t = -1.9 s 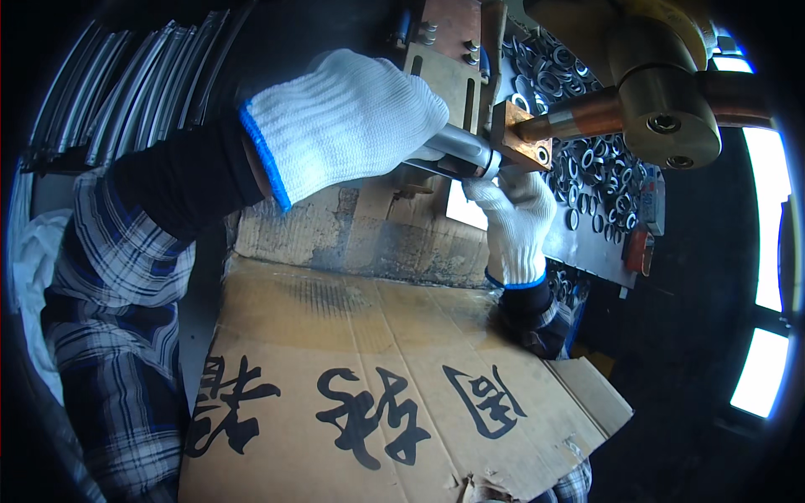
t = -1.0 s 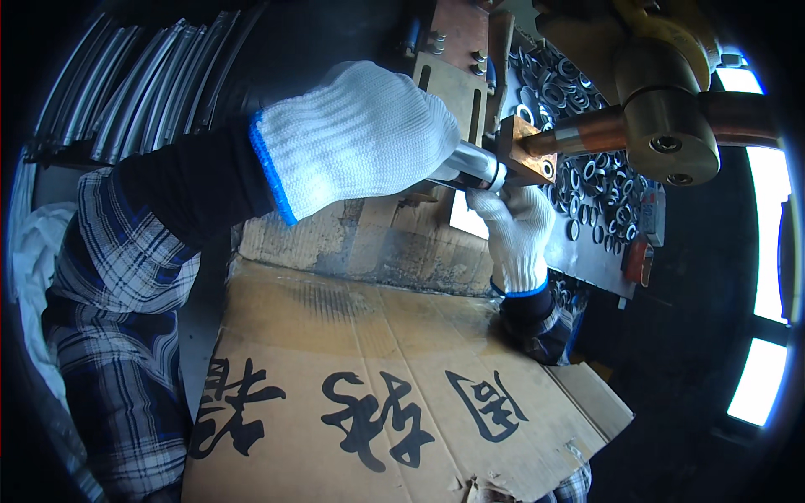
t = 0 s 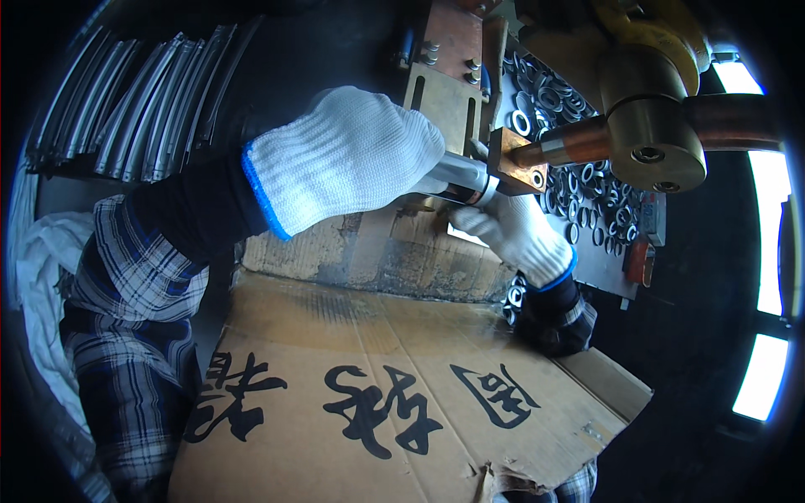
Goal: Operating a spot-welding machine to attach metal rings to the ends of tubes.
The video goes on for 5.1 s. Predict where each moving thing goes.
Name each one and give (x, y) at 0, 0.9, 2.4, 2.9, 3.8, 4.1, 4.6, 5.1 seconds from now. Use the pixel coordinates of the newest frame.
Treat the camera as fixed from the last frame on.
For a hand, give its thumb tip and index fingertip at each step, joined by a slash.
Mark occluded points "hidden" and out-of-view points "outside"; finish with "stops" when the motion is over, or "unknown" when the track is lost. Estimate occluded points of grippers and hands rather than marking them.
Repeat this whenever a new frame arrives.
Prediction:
metal strip assembly with end rings: (443, 175) (449, 170) (444, 162) (444, 161) (445, 165) (442, 165) (447, 167) (410, 163)
left hand: (425, 184)/(393, 145) (425, 170)/(404, 144) (418, 164)/(401, 133) (415, 163)/(403, 130) (412, 158)/(403, 133) (408, 160)/(398, 140) (411, 157)/(401, 138) (400, 182)/(356, 159)
right hand: (458, 198)/(464, 177) (458, 210)/(466, 169) (457, 195)/(485, 145) (457, 189)/(476, 176) (456, 200)/(480, 166) (453, 199)/(477, 166) (458, 199)/(480, 170) (473, 186)/(477, 171)

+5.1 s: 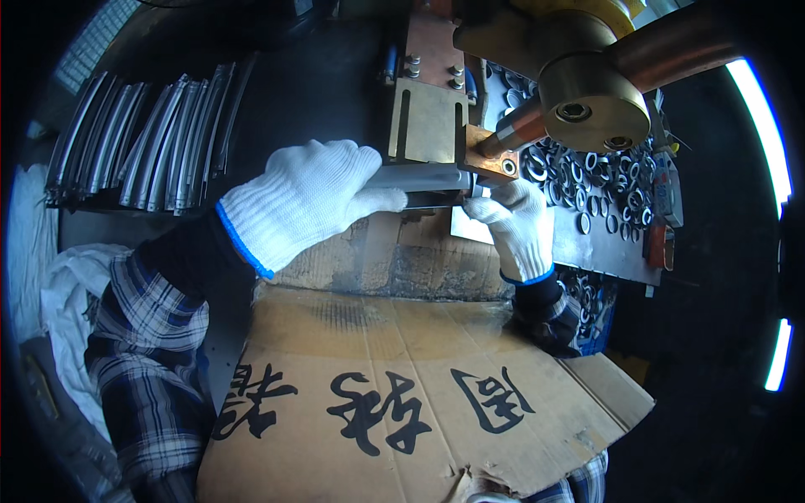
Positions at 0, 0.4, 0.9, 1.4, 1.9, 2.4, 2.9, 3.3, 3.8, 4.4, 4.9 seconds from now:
metal strip assembly with end rings: (402, 180) (408, 163) (411, 172) (413, 169) (413, 168) (413, 168) (415, 164) (412, 174) (412, 180) (389, 225) (96, 260)
left hand: (394, 201)/(350, 180) (388, 176)/(340, 152) (391, 185)/(339, 165) (393, 185)/(344, 162) (394, 181)/(345, 159) (393, 185)/(345, 161) (393, 173)/(363, 144) (391, 189)/(366, 164) (395, 198)/(372, 165) (363, 249)/(362, 200) (83, 235)/(113, 313)
right hand: (467, 199)/(472, 180) (461, 195)/(477, 193) (465, 203)/(471, 183) (465, 204)/(475, 176) (463, 206)/(473, 173) (465, 206)/(478, 163) (475, 210)/(487, 139) (520, 205)/(546, 175) (506, 205)/(529, 178) (506, 204)/(525, 177) (516, 205)/(529, 181)

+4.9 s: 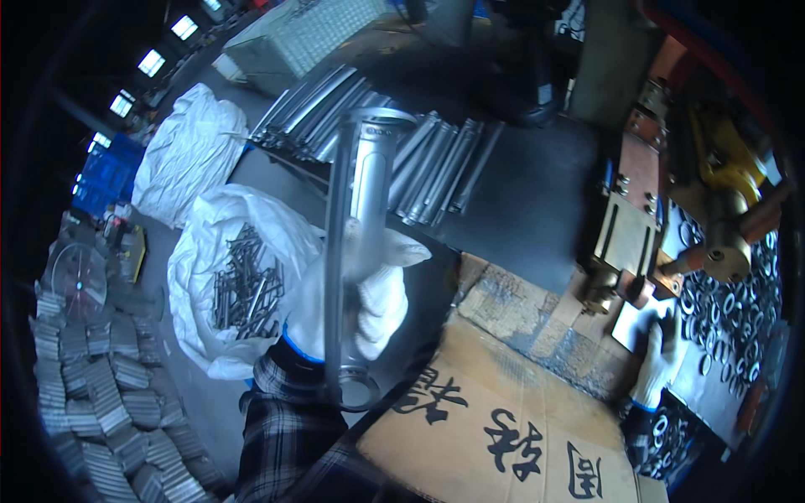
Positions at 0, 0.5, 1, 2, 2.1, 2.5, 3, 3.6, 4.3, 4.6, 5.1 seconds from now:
metal strip assembly with end rings: (361, 239) (269, 271) hidden hidden hidden hidden hidden hidden hidden hidden hidden
curved metal strip: hidden hidden hidden (485, 173) (496, 210) (520, 213) (532, 213) (588, 268) (595, 261) stops
metal ring: hidden hidden hidden hidden hidden (652, 309) (658, 316) (642, 296) stops
left hand: (346, 211)/(364, 285) (251, 245)/(282, 227) (445, 217)/(429, 187) (432, 192)/(432, 190) (450, 216)/(448, 216) (488, 226)/(479, 206) (499, 219)/(501, 206) (559, 272)/(570, 239) (568, 265)/(572, 238) (567, 265)/(572, 237) (568, 256)/(576, 229)
right hand: (661, 329)/(677, 311) (661, 331)/(676, 313) (656, 329)/(673, 309) (685, 299)/(695, 282) (687, 294)/(694, 277) (670, 312)/(684, 298) (649, 322)/(669, 295) (644, 309)/(648, 274) (628, 306)/(648, 270) (636, 322)/(642, 286) (637, 310)/(652, 270)

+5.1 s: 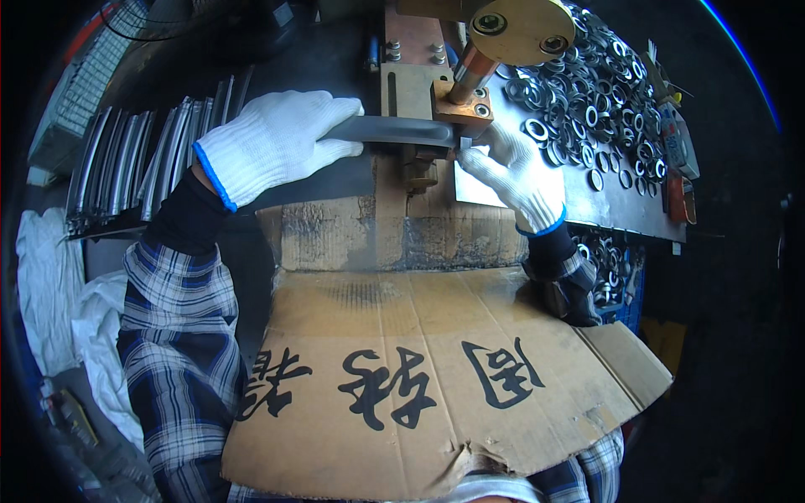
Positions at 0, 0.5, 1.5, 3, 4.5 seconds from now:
right hand: (464, 157)/(465, 110) (460, 151)/(451, 131) (445, 157)/(444, 139) (447, 163)/(442, 137) (469, 151)/(466, 103)

